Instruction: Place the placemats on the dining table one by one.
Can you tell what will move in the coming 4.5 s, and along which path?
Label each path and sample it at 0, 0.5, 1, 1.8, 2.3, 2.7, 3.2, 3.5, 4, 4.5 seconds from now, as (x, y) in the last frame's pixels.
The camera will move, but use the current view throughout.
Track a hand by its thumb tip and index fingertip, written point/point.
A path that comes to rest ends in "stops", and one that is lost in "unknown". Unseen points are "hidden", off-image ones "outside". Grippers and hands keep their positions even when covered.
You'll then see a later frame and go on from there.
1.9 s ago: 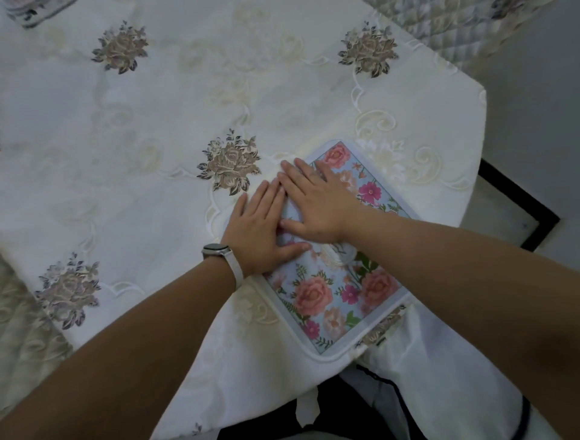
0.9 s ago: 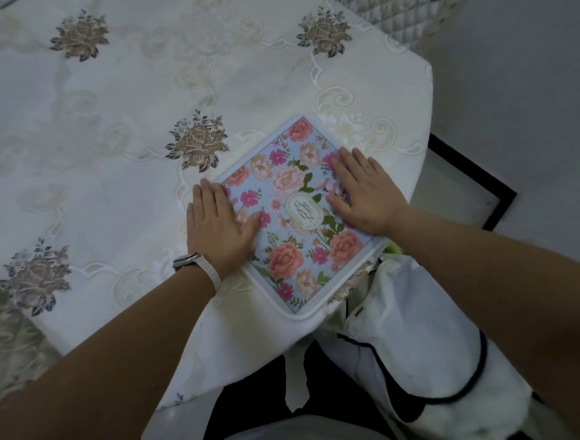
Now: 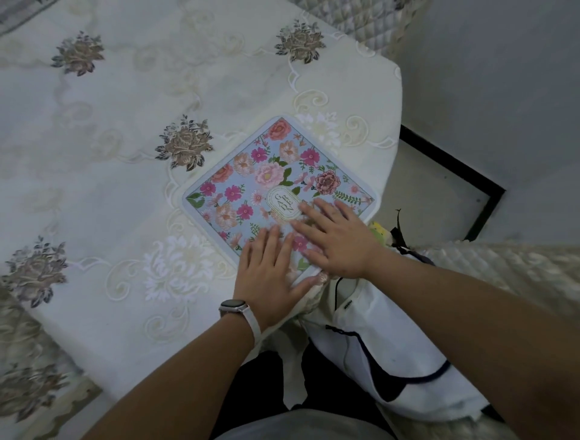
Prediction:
left hand: (313, 274)/(287, 235) (285, 282)/(264, 246) (230, 312)/(211, 286) outside outside outside outside outside outside outside
right hand: (304, 247)/(295, 219) (349, 220)/(348, 192) (327, 232)/(320, 218) outside outside outside outside outside outside outside

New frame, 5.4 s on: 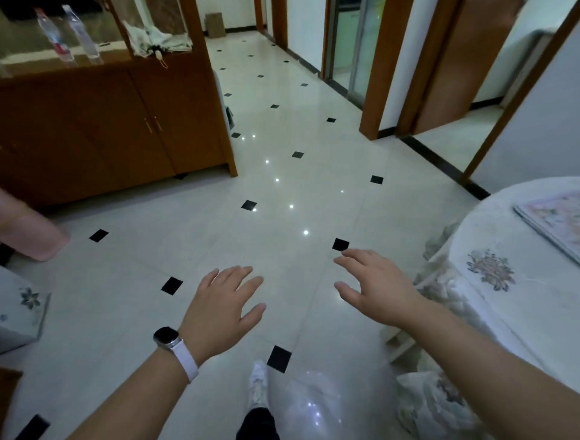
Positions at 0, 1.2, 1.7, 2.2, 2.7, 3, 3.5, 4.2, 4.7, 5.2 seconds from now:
green leaf and peach lily placemat: (558, 220) (558, 220) (558, 220) (558, 220) (558, 220) (558, 220) (558, 220) (558, 220) outside outside
left hand: (260, 306)/(256, 287) (301, 132)/(303, 131) (383, 108)/(387, 106) (439, 103)/(446, 105) (487, 102)/(496, 106) (513, 115)/(524, 119) outside outside outside outside
right hand: (338, 282)/(337, 258) (337, 137)/(343, 132) (416, 117)/(424, 116) (466, 117)/(477, 119) (506, 116)/(519, 121) (528, 136)/(542, 143) outside (569, 196)/(571, 212) (567, 216)/(556, 233) (556, 221)/(560, 227)

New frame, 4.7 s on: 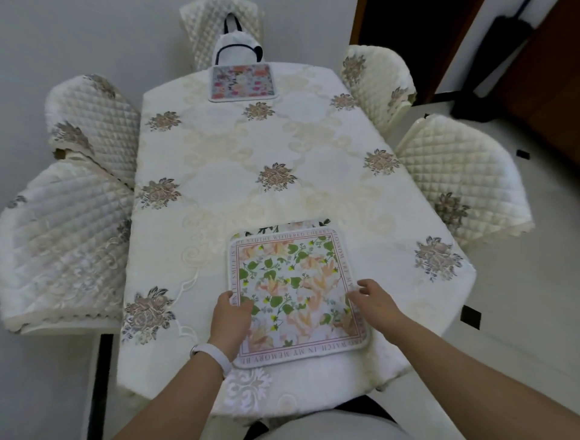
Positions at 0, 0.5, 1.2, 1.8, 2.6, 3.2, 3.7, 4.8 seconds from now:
green leaf and peach lily placemat: (295, 294) (302, 293) (317, 270) (327, 279) (493, 315) outside outside outside
left hand: (246, 298)/(230, 290) (254, 307)/(252, 294) (273, 288)/(274, 276) (281, 298)/(280, 284) (438, 298)/(442, 287) outside outside (556, 111)/(556, 107)
right hand: (349, 291)/(357, 283) (360, 291)/(356, 285) (377, 265)/(372, 261) (385, 267)/(379, 264) outside outside outside outside

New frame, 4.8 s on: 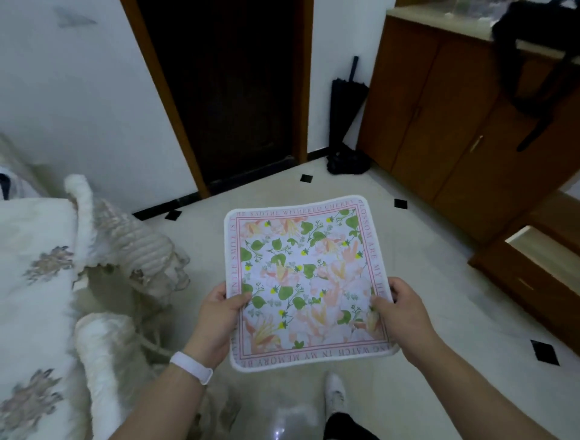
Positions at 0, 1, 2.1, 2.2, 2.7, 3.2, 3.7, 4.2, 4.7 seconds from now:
green leaf and peach lily placemat: (306, 281) (240, 180) (114, 125) (100, 127) (11, 176) outside outside (0, 265) outside
left hand: (248, 296)/(251, 286) (206, 210)/(206, 205) (94, 154)/(89, 151) (80, 155)/(76, 155) outside outside (1, 302)/outside (6, 304)/outside outside
right hand: (376, 301)/(372, 293) (285, 180)/(281, 174) (151, 123)/(145, 117) (136, 125)/(129, 119) (49, 159)/(38, 155) (9, 204)/(0, 203) (25, 234)/(19, 234) (31, 237)/(22, 235) (10, 267)/outside

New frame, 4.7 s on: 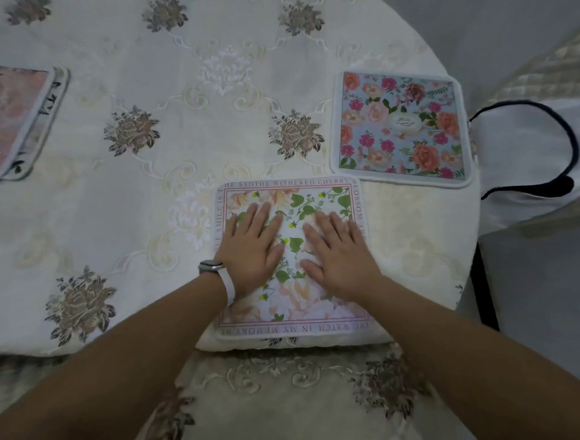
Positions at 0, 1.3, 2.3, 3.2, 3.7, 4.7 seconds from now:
left hand: (281, 242)/(278, 213) (262, 263)/(239, 227) (244, 317)/(222, 271) outside outside unknown
right hand: (303, 259)/(309, 225) (316, 264)/(325, 227) (330, 302)/(325, 263) (159, 428)/(141, 377) outside outside

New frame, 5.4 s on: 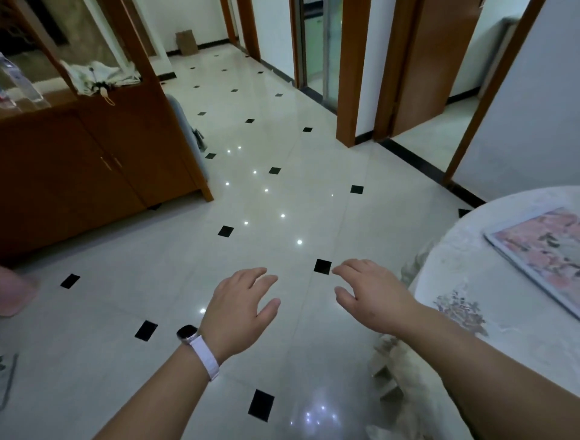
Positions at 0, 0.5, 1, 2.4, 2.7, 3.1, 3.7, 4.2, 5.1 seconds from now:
pink rose placemat: (546, 252) (546, 252) (546, 252) (546, 252) (546, 252) (546, 252) (546, 252) (546, 252) (574, 255)
left hand: (275, 299)/(272, 282) (268, 203)/(271, 196) (288, 158)/(294, 153) (460, 108)/(470, 105) (502, 97)/(514, 99) (544, 125)/(564, 128) outside outside outside
right hand: (336, 286)/(333, 269) (317, 201)/(322, 194) (322, 162)/(330, 159) (478, 128)/(489, 133) (510, 121)/(524, 127) (535, 147)/(551, 158) (563, 221)/(574, 237) (545, 249)/(541, 269) (549, 254)/(555, 259)

